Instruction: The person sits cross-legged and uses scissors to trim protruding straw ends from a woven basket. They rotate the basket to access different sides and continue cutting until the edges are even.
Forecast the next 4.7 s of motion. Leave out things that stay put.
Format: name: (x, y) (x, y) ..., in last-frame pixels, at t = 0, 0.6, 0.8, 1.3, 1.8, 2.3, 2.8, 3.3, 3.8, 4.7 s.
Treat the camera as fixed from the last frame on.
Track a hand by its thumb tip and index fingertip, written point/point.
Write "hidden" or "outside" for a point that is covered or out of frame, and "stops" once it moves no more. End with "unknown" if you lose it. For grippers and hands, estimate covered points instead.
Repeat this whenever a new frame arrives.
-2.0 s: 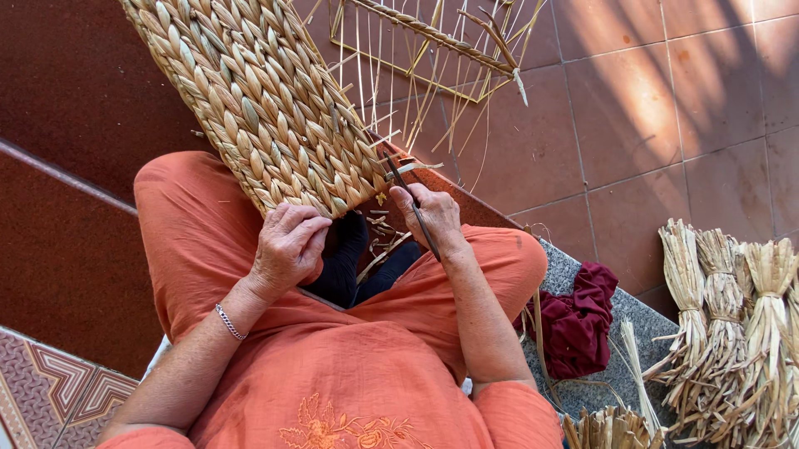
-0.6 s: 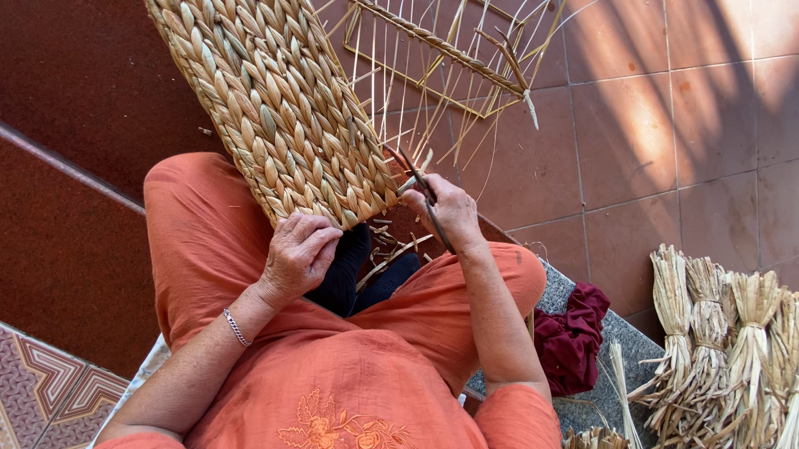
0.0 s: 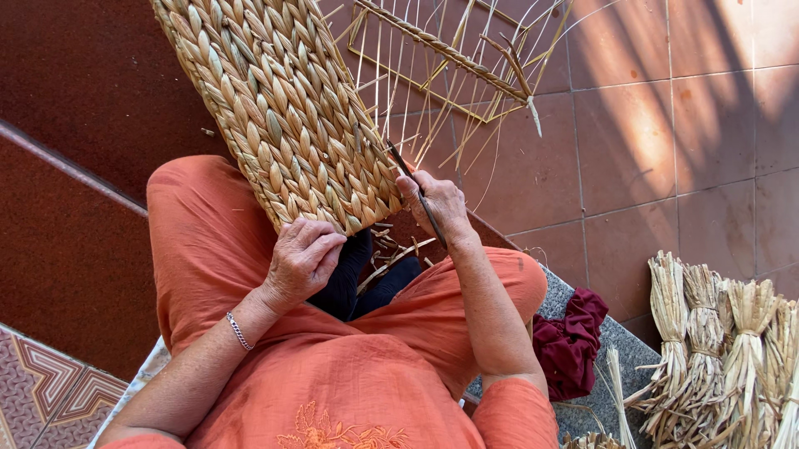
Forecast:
woven straw basket: (277, 95) (271, 87) (270, 90) (270, 89) (268, 82) (270, 79) (270, 84) (270, 83) (272, 77) (273, 75)
black metal scissors: (417, 191) (422, 162) (409, 155) (406, 152) (400, 155) (395, 152) (388, 132) (391, 127) (371, 85) (360, 64)
right hand: (401, 180)/(410, 187) (406, 146)/(413, 160) (390, 140)/(397, 153) (388, 136)/(394, 152) (382, 140)/(387, 150) (382, 135)/(388, 154) (373, 113)/(381, 140) (374, 112)/(385, 130) (346, 68)/(373, 96) (339, 41)/(359, 81)

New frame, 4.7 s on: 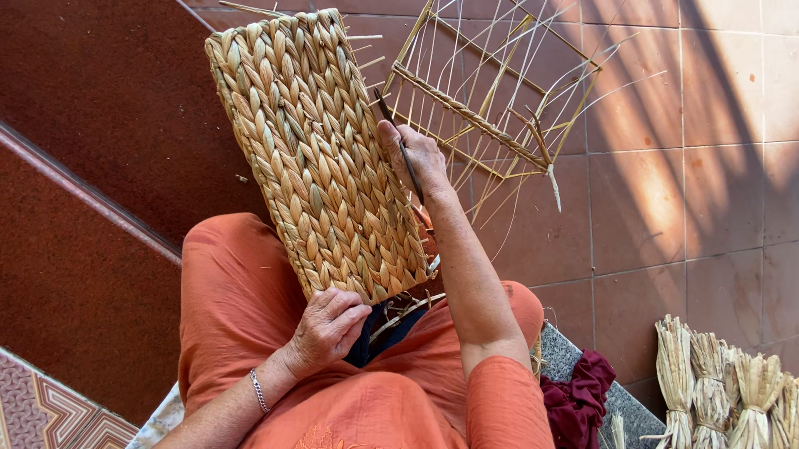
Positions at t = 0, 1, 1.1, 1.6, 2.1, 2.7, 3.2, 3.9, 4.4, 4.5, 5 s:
black metal scissors: (399, 142) (401, 129) (400, 129) (392, 111) (394, 107) (413, 108) (412, 105) (389, 103) (388, 95) stops
left hand: (364, 316)/(366, 308) (363, 318)/(366, 310) (363, 319)/(365, 311) (321, 256)/(266, 206) (321, 258)/(269, 206) (320, 257)/(269, 206) stops
right hand: (384, 126)/(395, 153) (383, 104)/(386, 137) (385, 104)/(388, 134) (373, 87)/(381, 120) (375, 85)/(382, 114) (410, 81)/(400, 93) (418, 78)/(390, 105) (365, 78)/(383, 116) (361, 74)/(378, 104) (361, 72)/(379, 103) (373, 66)/(371, 99)

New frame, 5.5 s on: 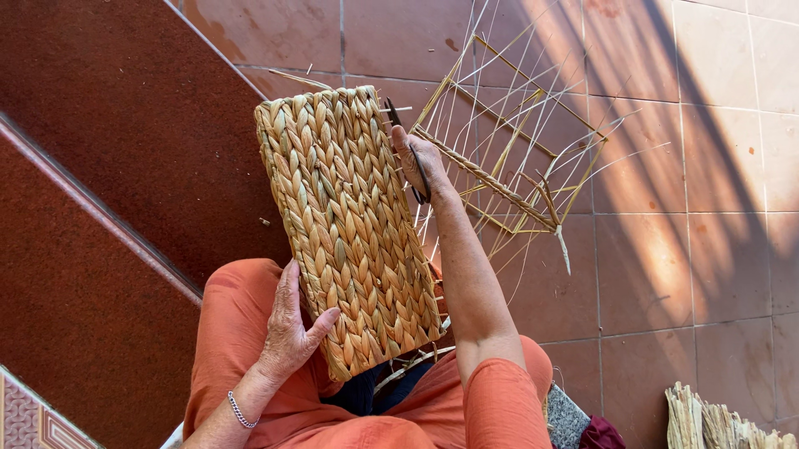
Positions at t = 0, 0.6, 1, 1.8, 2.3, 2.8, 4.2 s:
woven straw basket: (350, 227) (349, 227) (349, 230) (328, 214) (348, 267) (355, 320) (351, 311)
black metal scissors: (409, 148) (409, 149) (411, 154) (466, 304) (471, 369) outside (457, 427)
left hand: (340, 307)/(294, 253) (342, 306)/(296, 250) (300, 213)/(255, 186) (331, 336)/(272, 279) (334, 380)/(285, 333) (292, 414)/(294, 402) (347, 379)/(366, 368)
right hand: (393, 124)/(390, 148) (389, 120)/(395, 155) (380, 145)/(389, 147) (438, 295)/(452, 286) (448, 364)/(458, 340) outside/(455, 408) (459, 439)/(431, 413)

